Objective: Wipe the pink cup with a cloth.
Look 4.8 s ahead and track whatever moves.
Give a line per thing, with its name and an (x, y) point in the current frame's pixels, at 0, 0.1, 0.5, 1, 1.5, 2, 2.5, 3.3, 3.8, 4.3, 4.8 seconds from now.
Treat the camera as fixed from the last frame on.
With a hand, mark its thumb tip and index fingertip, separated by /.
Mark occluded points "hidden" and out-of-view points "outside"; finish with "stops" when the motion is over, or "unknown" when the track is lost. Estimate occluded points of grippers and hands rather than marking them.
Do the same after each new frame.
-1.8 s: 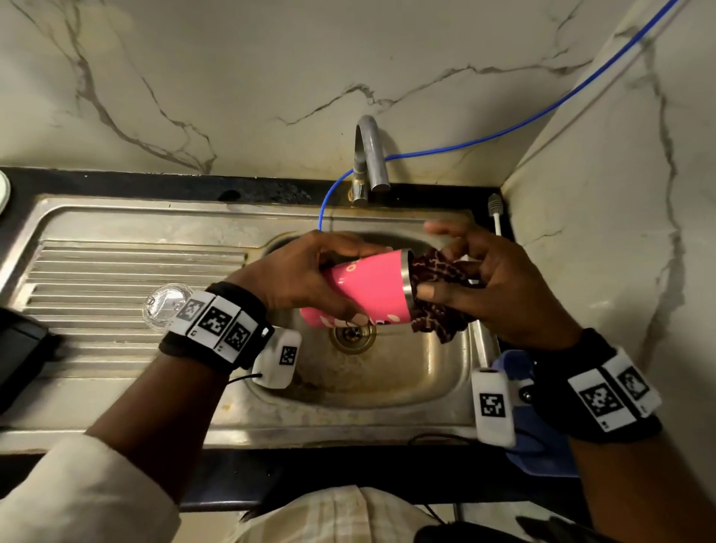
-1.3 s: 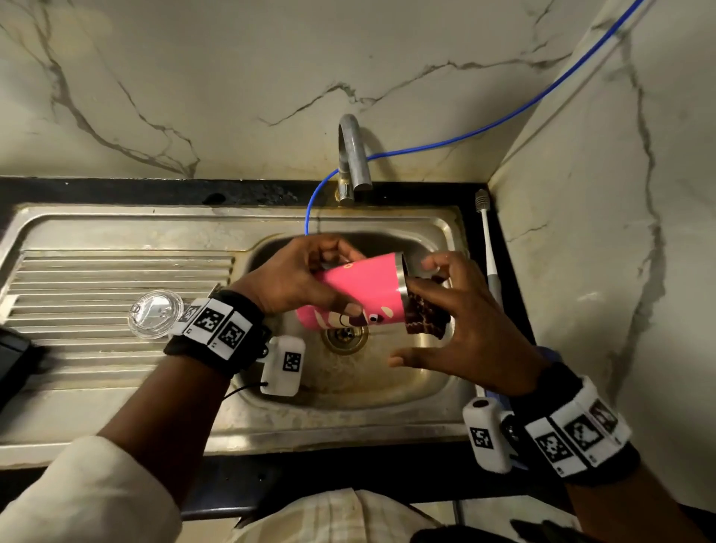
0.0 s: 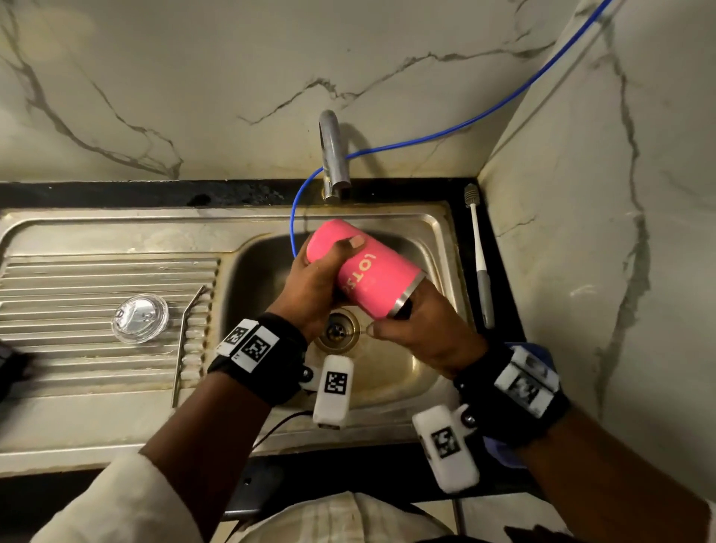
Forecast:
pink cup: (366, 269) (363, 267) (368, 278) (377, 276) (367, 273) (345, 268) (356, 239) (345, 255) (308, 247) (312, 259) (250, 228)
dark checked cloth: (404, 309) (411, 302) hidden hidden hidden hidden hidden hidden (373, 275) (373, 315) (313, 327)
left hand: (362, 244)/(349, 238) (359, 245)/(352, 237) (374, 243)/(357, 249) (390, 240)/(376, 242) (392, 264)/(372, 255) (370, 230)/(338, 247) (362, 210)/(347, 221) (355, 243)/(347, 250) (301, 227)/(323, 242) (313, 246)/(316, 252) (264, 228)/(234, 207)
right hand: (367, 327)/(367, 283) (371, 331)/(358, 279) (392, 319)/(366, 289) (380, 336)/(371, 300) (376, 331)/(362, 287) (352, 309)/(340, 300) (370, 280)/(351, 254) (365, 297)/(348, 290) (389, 314)/(372, 269) (350, 299)/(356, 292) (314, 325)/(297, 282)

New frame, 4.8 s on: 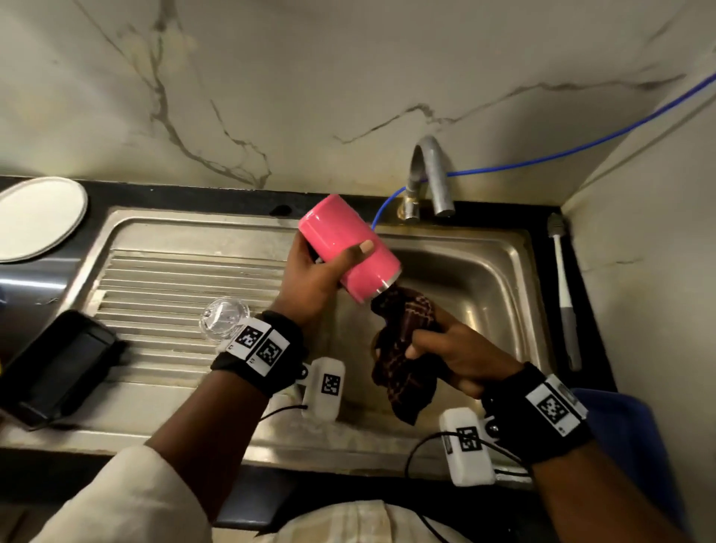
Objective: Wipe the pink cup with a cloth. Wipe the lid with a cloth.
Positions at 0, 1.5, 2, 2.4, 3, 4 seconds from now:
pink cup: (349, 247) (249, 231) stops
dark checked cloth: (404, 353) (402, 326) (397, 329) (422, 334) (425, 302) (414, 317)
clear plastic lid: (224, 318) (229, 313) (275, 310) (355, 305) (397, 304) (399, 277)
left hand: (366, 250)/(330, 225) (253, 335)/(224, 291) (304, 298)/(280, 297) (324, 279)/(369, 288) (379, 267)/(416, 282) (373, 257)/(413, 262)
right hand: (408, 352)/(387, 305) (418, 273)/(376, 292) (396, 279)/(384, 272) (427, 281)/(415, 272) (408, 290)/(407, 279) (412, 315)/(400, 294)

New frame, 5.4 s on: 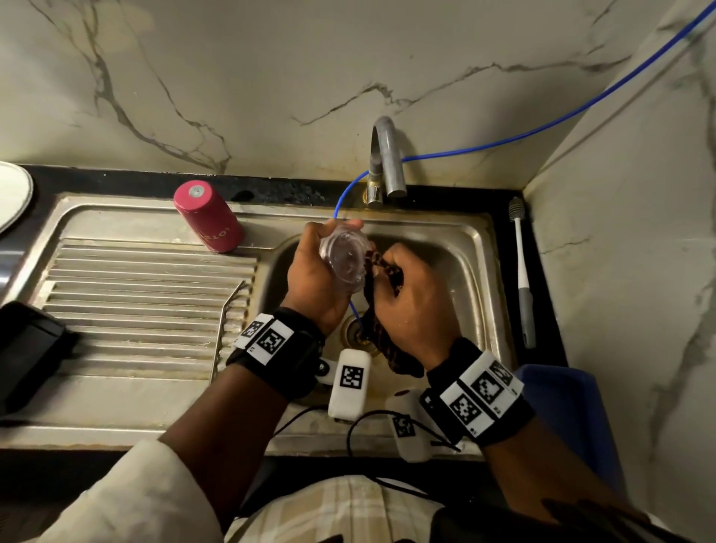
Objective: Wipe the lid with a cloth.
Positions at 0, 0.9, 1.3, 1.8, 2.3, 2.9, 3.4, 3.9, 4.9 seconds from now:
dark checked cloth: (383, 313) (370, 298) (382, 266) (399, 284) (397, 259) (397, 304) (438, 258) (424, 277) (419, 283)
clear plastic lid: (346, 257) (349, 257) (356, 236) (362, 254) (365, 265) (358, 254) (396, 247) (397, 257) (393, 249)
left hand: (326, 228)/(356, 227) (331, 228)/(365, 240) (350, 230)/(372, 243) (335, 223)/(371, 232) (357, 215)/(379, 224) (347, 221)/(357, 230) (382, 224)/(388, 236) (394, 224)/(411, 236) (386, 213)/(403, 226)
right hand: (375, 271)/(381, 279) (353, 287)/(347, 279) (358, 242)/(355, 238) (393, 292)/(385, 281) (374, 216)/(368, 209) (388, 269)/(391, 274) (452, 211)/(444, 202) (441, 212)/(420, 217) (419, 240)/(419, 225)

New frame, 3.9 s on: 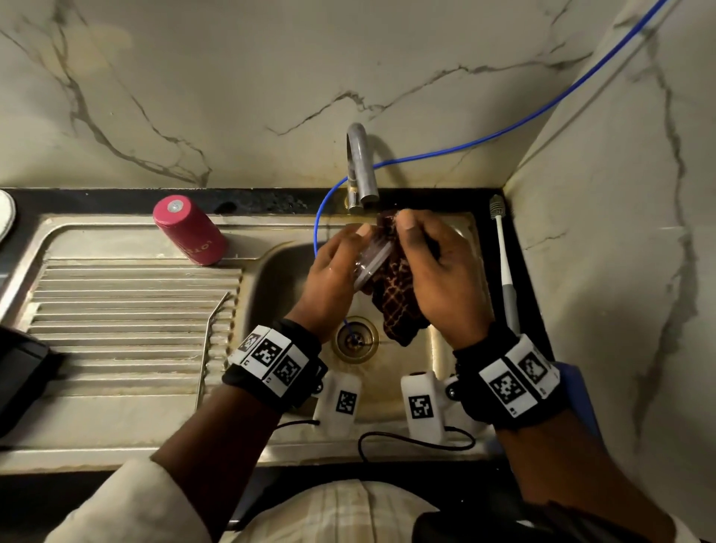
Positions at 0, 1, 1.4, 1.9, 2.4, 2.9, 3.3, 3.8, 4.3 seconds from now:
dark checked cloth: (396, 280) (393, 285) (387, 284) (382, 253) (374, 288) (405, 321) (395, 305) (416, 305) (433, 293)
clear plastic lid: (371, 261) (368, 253) (365, 238) (359, 259) (350, 258) (368, 252) (360, 252) (368, 260) (383, 271)
left hand: (365, 229)/(385, 240) (358, 218)/(377, 230) (361, 194)/(373, 221) (348, 219)/(368, 232) (341, 225)/(381, 253) (325, 221)/(379, 230) (315, 223)/(388, 241) (336, 232)/(383, 240) (383, 235)/(390, 228)
right hand: (408, 215)/(390, 220) (390, 243)/(390, 228) (382, 252)/(372, 238) (366, 237)/(361, 223) (362, 279)/(355, 259) (400, 281)/(393, 275) (380, 290)/(375, 275) (400, 273)/(426, 259) (418, 249)/(440, 244)

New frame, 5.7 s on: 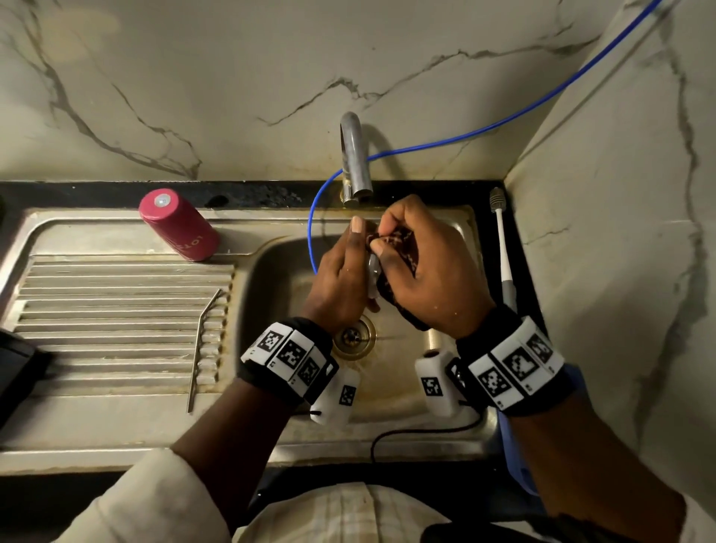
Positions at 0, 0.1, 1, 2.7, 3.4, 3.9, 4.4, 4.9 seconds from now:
dark checked cloth: (399, 263) (392, 262) (382, 286) (378, 267) (415, 288) (380, 305) (371, 286) (377, 313)
clear plastic lid: (374, 272) (372, 277) (362, 252) (366, 265) (337, 261) (356, 270) (354, 294) (359, 264)
left hand: (358, 215)/(386, 244) (348, 220)/(387, 249) (352, 206)/(381, 223) (366, 216)/(383, 252) (338, 266)/(331, 238) (348, 246)/(372, 248) (367, 252)/(373, 277) (340, 236)/(364, 239)
right hand: (378, 243)/(385, 233) (372, 254)/(379, 245) (372, 268)/(363, 242) (380, 278)/(376, 254) (411, 265)/(385, 286) (358, 272)/(352, 260) (380, 279)/(375, 274) (366, 285)/(353, 302)

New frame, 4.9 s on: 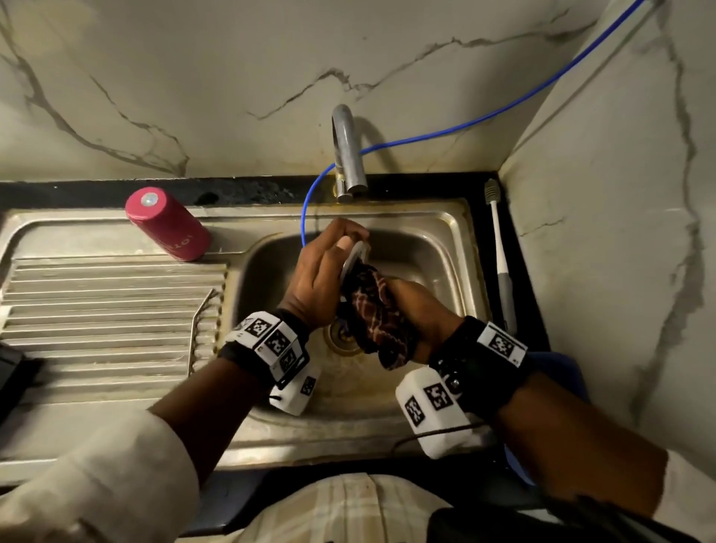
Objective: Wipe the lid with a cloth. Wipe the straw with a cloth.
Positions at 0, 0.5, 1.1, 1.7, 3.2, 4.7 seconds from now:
dark checked cloth: (375, 311) (367, 279) (393, 294) (391, 278) (365, 337) (315, 342)
clear plastic lid: (355, 261) (356, 272) (350, 257) hidden (177, 277) (120, 321)
bent metal straw: (191, 341) (191, 341) (191, 341) (191, 341) hidden (233, 330)
left hand: (335, 233)/(360, 236) (344, 230)/(374, 253) (346, 226)/(366, 223) (361, 216)/(379, 220) (206, 278)/(175, 263) (296, 328)/(297, 349)
right hand: (363, 282)/(350, 300) (369, 282)/(370, 258) (488, 307)/(483, 310) (387, 241)/(379, 221) (354, 299)/(349, 297) (306, 297)/(298, 289)

